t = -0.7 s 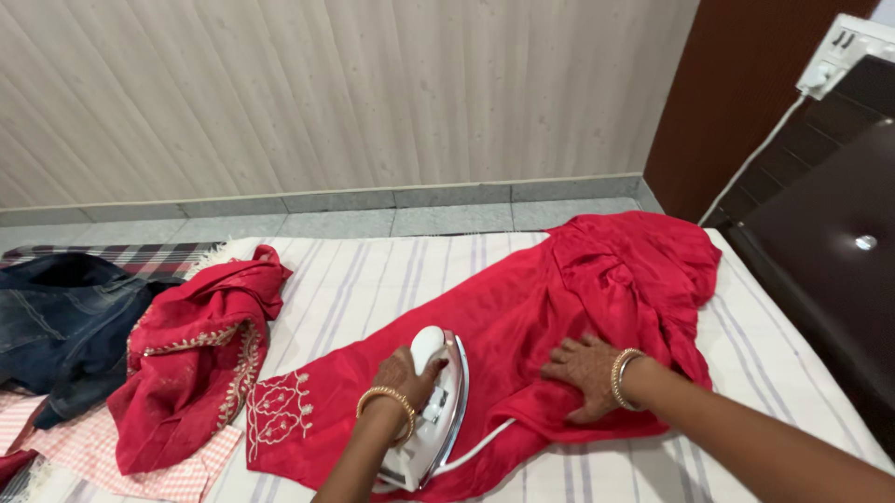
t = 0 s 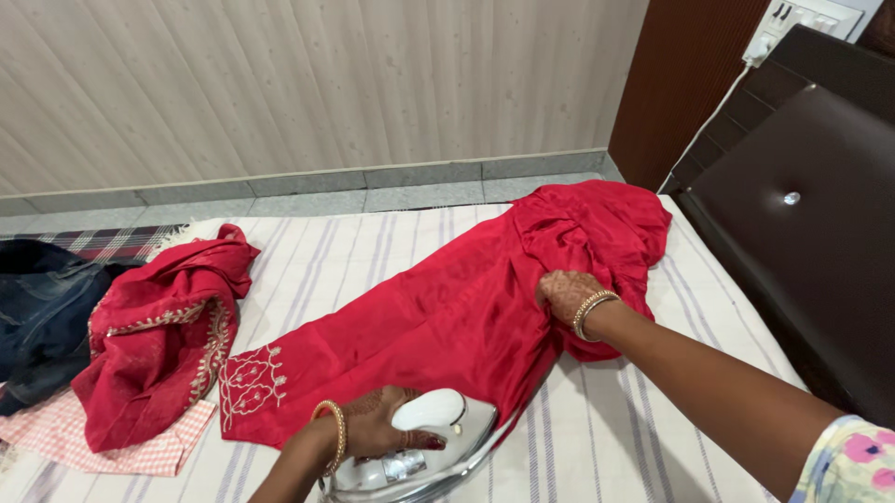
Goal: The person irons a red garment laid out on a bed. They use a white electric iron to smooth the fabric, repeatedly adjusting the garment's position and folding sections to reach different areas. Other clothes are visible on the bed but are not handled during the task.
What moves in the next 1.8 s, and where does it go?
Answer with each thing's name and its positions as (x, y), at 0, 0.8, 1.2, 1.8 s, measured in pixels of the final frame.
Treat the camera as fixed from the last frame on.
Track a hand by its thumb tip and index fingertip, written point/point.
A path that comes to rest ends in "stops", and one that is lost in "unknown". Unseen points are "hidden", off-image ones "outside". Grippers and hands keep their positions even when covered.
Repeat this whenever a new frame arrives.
white electric iron: (413, 447) (623, 362) stops
red garment with embroidered cuff: (482, 305) (487, 304) (494, 308) (487, 328)
left hand: (444, 449)/(435, 421) (441, 297)/(439, 284) (418, 276)/(408, 253) (273, 308)/(269, 311)
right hand: (553, 295)/(545, 302) (517, 291)/(503, 298) (507, 254)/(499, 258) (537, 261)/(539, 246)

